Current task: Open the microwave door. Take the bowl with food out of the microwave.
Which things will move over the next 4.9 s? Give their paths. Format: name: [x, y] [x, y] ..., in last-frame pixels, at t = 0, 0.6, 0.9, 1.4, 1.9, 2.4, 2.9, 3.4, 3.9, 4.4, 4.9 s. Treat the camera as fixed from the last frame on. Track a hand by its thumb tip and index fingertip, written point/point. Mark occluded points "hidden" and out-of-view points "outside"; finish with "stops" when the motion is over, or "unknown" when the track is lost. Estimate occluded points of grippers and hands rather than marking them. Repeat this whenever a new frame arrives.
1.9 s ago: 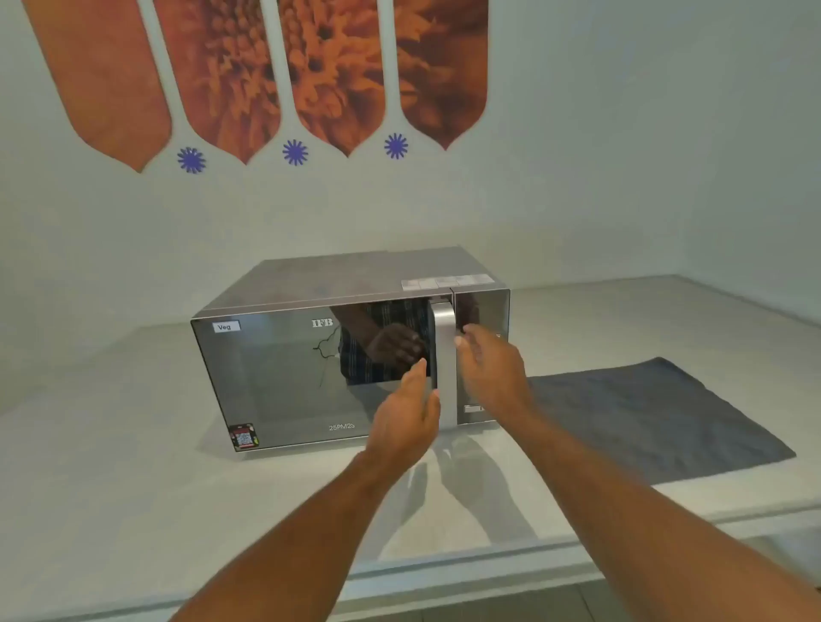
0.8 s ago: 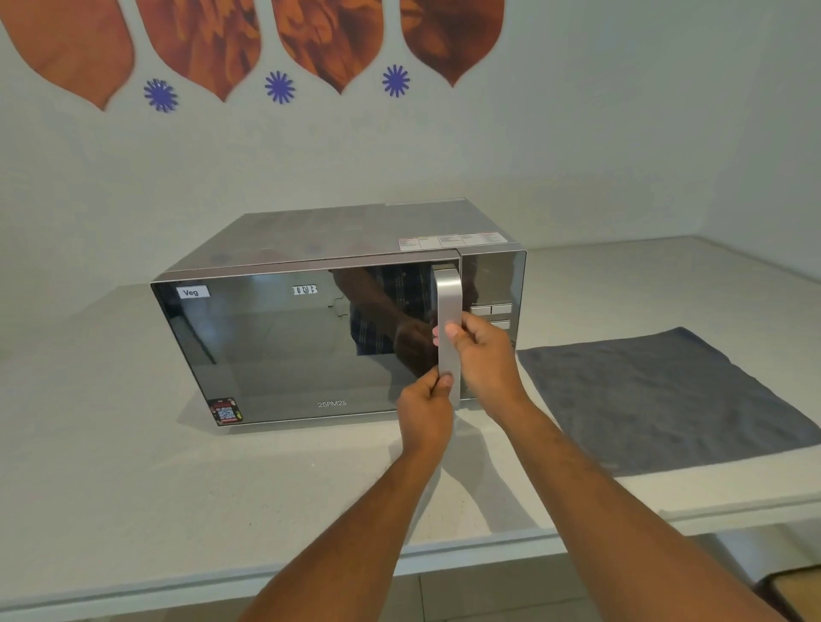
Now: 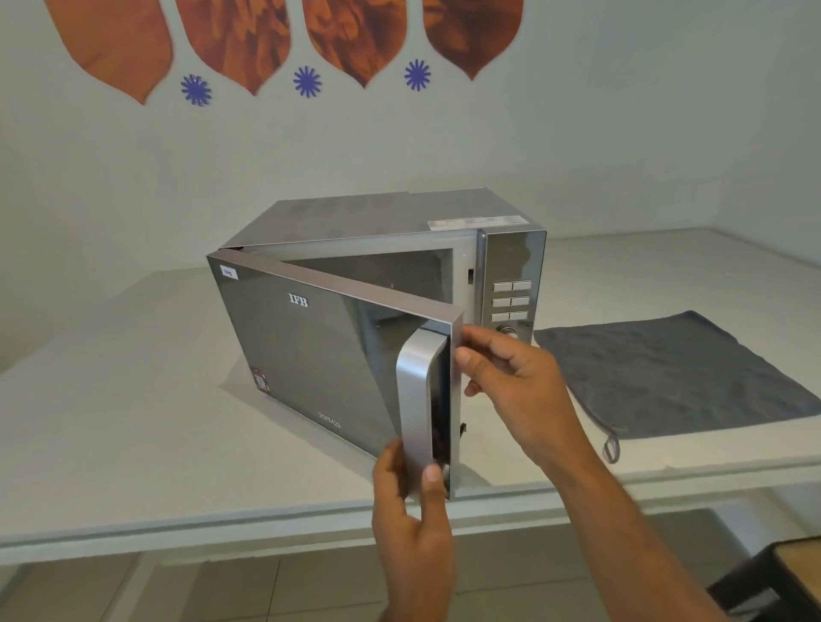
microwave door: [327, 362] [265, 405] [249, 406] [178, 397] stops
glass bowl with food: hidden [366, 302] [366, 302] [366, 302] [366, 302] [366, 302] [366, 302] [371, 299] [393, 320] [477, 378] [594, 376]
left hand: [435, 468]/[410, 436] [395, 583]/[389, 522] [390, 561]/[348, 480] [352, 514]/[295, 462] [357, 353]/[334, 337] [340, 289]/[339, 293] [340, 297]/[347, 304] [341, 297]/[347, 298] [366, 326]/[356, 310] [443, 394]/[449, 366] [558, 382]/[564, 354]
right hand: [458, 349]/[453, 322] [321, 458]/[317, 423] [260, 498]/[263, 464] [307, 426]/[305, 411] [395, 337]/[409, 321] [393, 292]/[401, 292] [388, 280]/[392, 287] [392, 295]/[380, 295] [423, 311]/[419, 300] [513, 380]/[503, 357] [638, 382]/[625, 368]

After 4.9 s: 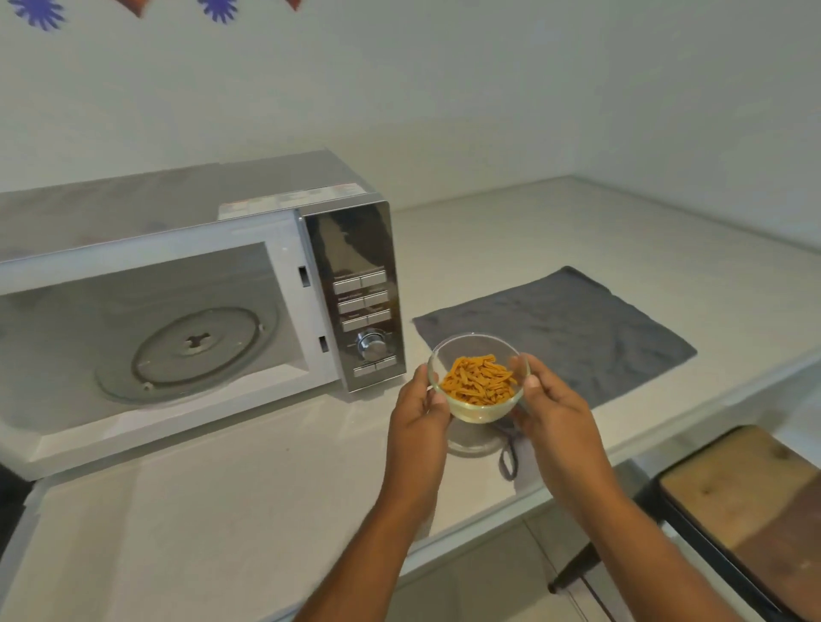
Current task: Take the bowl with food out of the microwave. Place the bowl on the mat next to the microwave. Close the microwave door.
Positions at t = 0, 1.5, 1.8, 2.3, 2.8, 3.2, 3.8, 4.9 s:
microwave door: [13, 519] [13, 519] [13, 519] [13, 519] outside [33, 525] [125, 406] [153, 356]
glass bowl with food: [478, 378] [528, 337] stops
left hand: [438, 396]/[441, 358] [332, 440]/[333, 417] [167, 601]/[172, 563] outside outside outside [272, 601]/[267, 563] [326, 391]/[323, 391]
right hand: [527, 376]/[511, 358] [382, 404]/[369, 401] [158, 551]/[132, 552] unknown

